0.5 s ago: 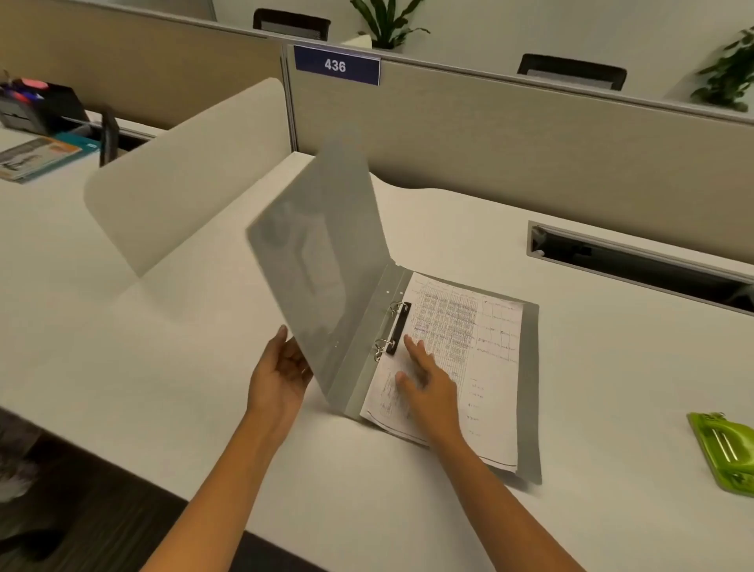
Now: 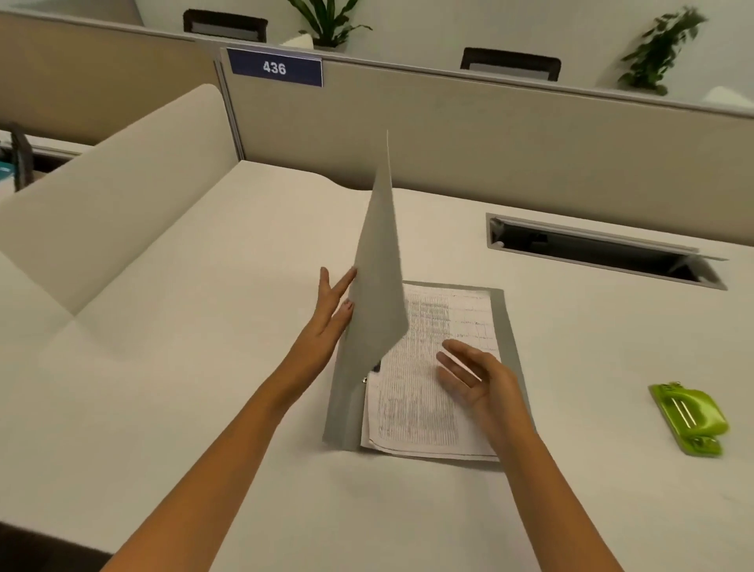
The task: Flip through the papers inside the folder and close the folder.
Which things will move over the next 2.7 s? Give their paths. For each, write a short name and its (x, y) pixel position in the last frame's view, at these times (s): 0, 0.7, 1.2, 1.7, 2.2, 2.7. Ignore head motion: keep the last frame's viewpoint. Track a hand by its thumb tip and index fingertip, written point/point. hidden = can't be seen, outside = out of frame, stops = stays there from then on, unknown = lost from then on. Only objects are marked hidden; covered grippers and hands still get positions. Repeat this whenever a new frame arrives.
grey ring binder folder: (406, 348) (451, 349) (444, 361) stops
left hand: (355, 301)/(354, 264) (443, 353)/(430, 306) (444, 375)/(430, 334) (441, 373)/(429, 336) (444, 366)/(430, 331) (462, 337)/(441, 298)
right hand: (468, 355)/(450, 350) (546, 339)/(527, 353) (502, 389)/(517, 376) (488, 385)/(512, 365) (493, 381)/(519, 359) (507, 349)/(525, 320)

